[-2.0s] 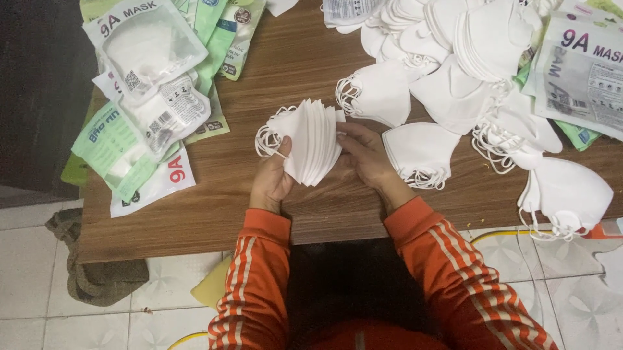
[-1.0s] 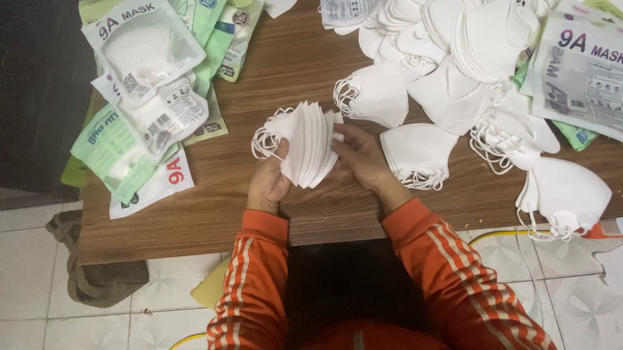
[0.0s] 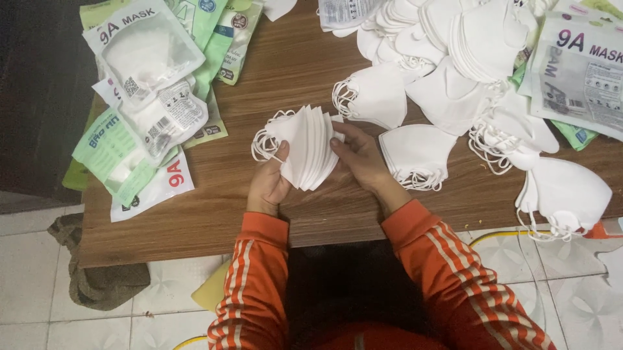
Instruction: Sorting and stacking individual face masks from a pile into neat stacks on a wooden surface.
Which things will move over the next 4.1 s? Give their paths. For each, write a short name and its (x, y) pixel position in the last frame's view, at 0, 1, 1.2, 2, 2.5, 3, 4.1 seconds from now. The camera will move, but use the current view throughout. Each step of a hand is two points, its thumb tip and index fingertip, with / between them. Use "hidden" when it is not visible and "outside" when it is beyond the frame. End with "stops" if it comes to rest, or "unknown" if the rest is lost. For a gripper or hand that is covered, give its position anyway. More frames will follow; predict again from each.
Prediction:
stack of white masks: (303, 147) (303, 147) (303, 147) (306, 149) (310, 150) (312, 154) (290, 161)
white 9A mask pouch: (580, 73) (580, 73) (580, 73) (580, 73) (580, 73) (580, 73) (597, 65)
left hand: (290, 142)/(293, 132) (291, 139)/(293, 127) (290, 142)/(291, 130) (293, 144)/(292, 132) (300, 147)/(294, 134) (324, 160)/(289, 132) (303, 177)/(293, 167)
right hand: (332, 140)/(329, 122) (332, 144)/(328, 123) (327, 147)/(329, 121) (331, 143)/(334, 117) (323, 150)/(347, 105) (329, 158)/(344, 114) (576, 154)/(574, 123)

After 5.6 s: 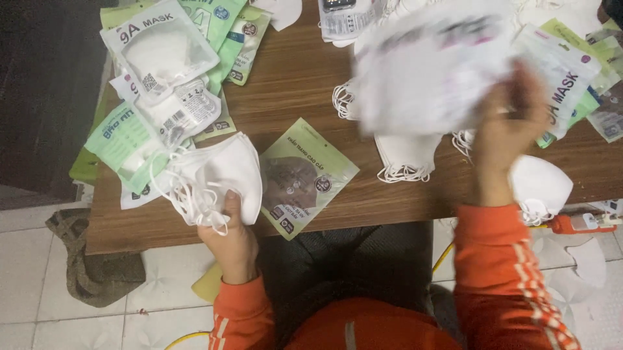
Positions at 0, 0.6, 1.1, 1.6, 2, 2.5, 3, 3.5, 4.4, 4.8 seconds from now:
stack of white masks: (220, 182) (336, 198) (380, 174) (376, 174) (377, 175) (372, 209) (319, 206) (319, 207) (306, 226) (246, 188)
light green mask pouch with window: (304, 178) (304, 178) (289, 175) (277, 183) (265, 177) (256, 188) (276, 196) (280, 169) (324, 221) (183, 137)
white 9A mask pouch: (433, 73) (586, 81) stops
left hand: (232, 192)/(218, 191) (341, 210)/(327, 193) (302, 203)/(283, 176) (332, 178)/(296, 152) (310, 191)/(300, 159) (300, 189)/(292, 180) (302, 183)/(299, 179) (304, 198)/(304, 179) (310, 219)/(302, 199) (167, 184)/(164, 168)
right hand: (501, 83)/(520, 62) (351, 195)/(347, 166) (389, 165)/(402, 148) (383, 172)/(412, 140) (386, 172)/(396, 157) (384, 194)/(374, 175) (320, 195)/(315, 179) (313, 187)/(318, 173) (319, 196)/(317, 173) (361, 188)/(359, 165)

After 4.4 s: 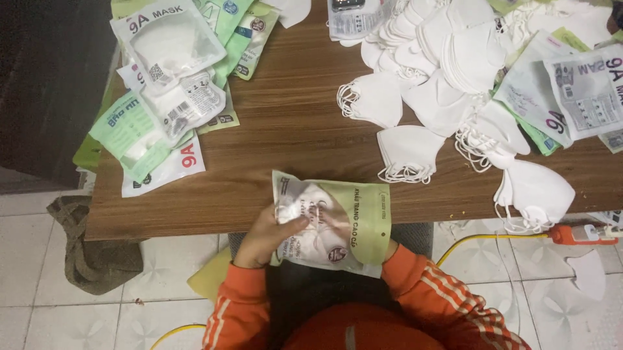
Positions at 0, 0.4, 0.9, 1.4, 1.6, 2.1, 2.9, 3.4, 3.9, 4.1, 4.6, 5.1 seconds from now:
stack of white masks: (310, 227) (251, 187) (172, 132) (173, 157) (181, 168) (236, 195) (291, 88) stops
light green mask pouch with window: (329, 224) (190, 132) (173, 121) (175, 144) (181, 155) (232, 183) (290, 84) stops
white face mask: (409, 149) (409, 149) (409, 149) (409, 149) (409, 149) (420, 151) (422, 145) (410, 150) (409, 153) (410, 159) (378, 163) (366, 175)
white face mask: hidden hidden hidden hidden hidden hidden hidden hidden hidden (420, 142) (420, 142) (407, 154)
left hand: (315, 220)/(307, 200) (173, 179)/(171, 162) (224, 171)/(187, 132) (242, 176)/(207, 140) (206, 161)/(158, 148) (222, 170)/(181, 162) (346, 176)/(337, 166) (337, 180)/(340, 173) (337, 180)/(340, 175) (341, 180)/(342, 174) (330, 171)/(333, 169) (329, 172)/(334, 167)
right hand: (325, 198)/(323, 175) (367, 191)/(367, 168) (417, 159)/(429, 141) (406, 164)/(431, 129) (406, 165)/(427, 135) (406, 169)/(421, 154) (401, 168)/(420, 136) (408, 169)/(419, 139) (408, 167)/(419, 141) (395, 170)/(405, 156) (386, 180)/(393, 162) (416, 166)/(425, 150)

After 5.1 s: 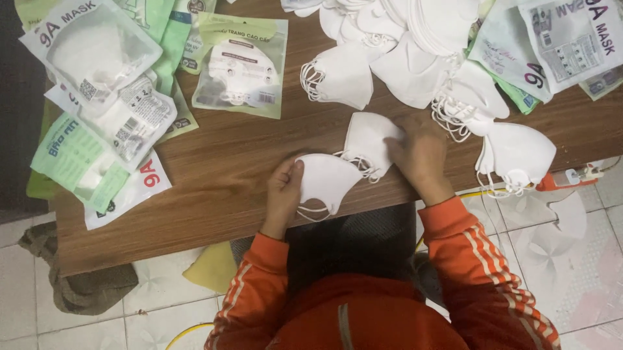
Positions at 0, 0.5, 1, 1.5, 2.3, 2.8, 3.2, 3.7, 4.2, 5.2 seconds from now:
white face mask: (328, 179) (313, 177) (326, 182) (331, 178) (325, 177) (328, 177) (328, 178) (331, 176) (323, 181) (332, 175)
white face mask: (374, 140) (340, 172) (321, 177) (325, 175) hidden hidden hidden hidden hidden hidden
white face mask: hidden (370, 132) (370, 132) (370, 132) (369, 143) (330, 174) (328, 176) (331, 174) hidden hidden
white face mask: hidden hidden hidden hidden hidden (384, 131) (384, 131) (377, 139) (348, 160) (332, 173)
right hand: (390, 140)/(397, 122) (365, 154)/(367, 144) (343, 159)/(345, 155) (383, 137)/(399, 121) (381, 141)/(395, 114) (338, 169)/(343, 155) (347, 160)/(350, 143) (387, 130)/(389, 121) (359, 153)/(361, 131) (363, 101)/(378, 96)

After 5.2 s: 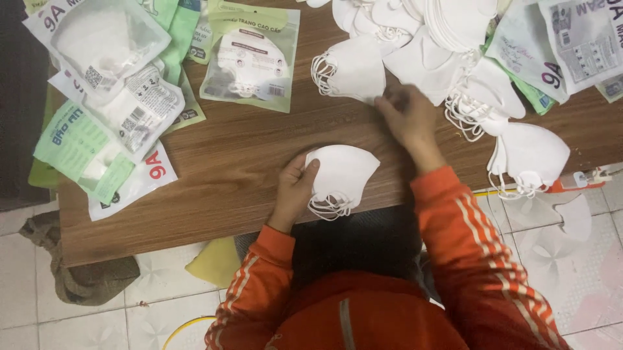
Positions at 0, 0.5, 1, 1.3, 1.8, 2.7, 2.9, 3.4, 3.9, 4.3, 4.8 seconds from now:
small stack of white masks: (355, 68) (348, 106) (380, 115) (382, 112) (377, 109) (377, 109) (377, 115) (386, 117) (386, 117) (386, 117) (383, 111)
white face mask: hidden hidden hidden (383, 108) (367, 141) (340, 173) (341, 173) (342, 173) hidden hidden hidden
white face mask: hidden hidden hidden hidden hidden (381, 110) (383, 109) (388, 108) (368, 155) (339, 178) (343, 176)
left hand: (319, 160)/(322, 151) (315, 161)/(318, 152) (312, 162)/(299, 141) (311, 162)/(297, 140) (309, 160)/(302, 142) (313, 163)/(311, 149) (312, 164)/(315, 152) (313, 164)/(315, 153) (305, 158)/(317, 153) (313, 157)/(317, 151) (312, 158)/(316, 151)
right hand: (376, 97)/(391, 93) (371, 109)/(378, 96) (395, 112)/(400, 91) (398, 110)/(402, 90) (372, 132)/(375, 123) (383, 116)/(389, 94) (390, 116)/(400, 83) (394, 109)/(403, 95) (368, 155)/(371, 134) (336, 182)/(340, 165) (382, 120)/(385, 104)

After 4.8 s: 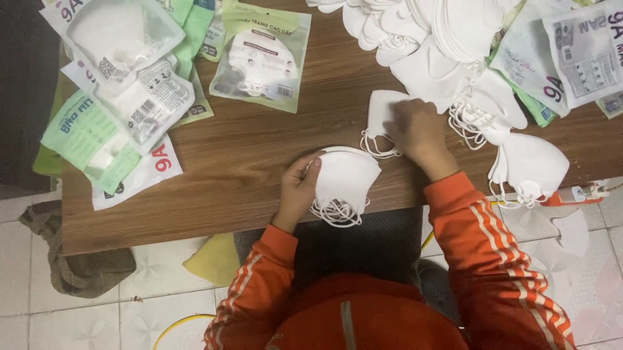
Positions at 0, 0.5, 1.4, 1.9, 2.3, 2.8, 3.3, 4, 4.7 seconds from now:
small stack of white masks: (389, 115) (382, 134) (389, 138) (395, 119) (395, 119) (392, 126) (399, 131) (373, 170) (357, 176)
white face mask: (389, 114) (382, 133) (392, 135) (376, 165) (348, 179) (349, 177) (352, 186) hidden hidden
left hand: (317, 159)/(322, 152) (318, 160)/(322, 153) (318, 160)/(322, 152) (322, 160)/(324, 156) (311, 157)/(324, 155) (317, 159)/(316, 147) (323, 167)/(325, 160) (317, 159)/(326, 155) (328, 166)/(327, 154)
right hand: (387, 125)/(390, 109) (377, 147)/(396, 111) (400, 120)/(408, 115) (382, 141)/(387, 134) (351, 159)/(353, 154) (397, 125)/(408, 110) (400, 132)/(413, 111) (365, 167)/(370, 141) (368, 149)/(377, 130)

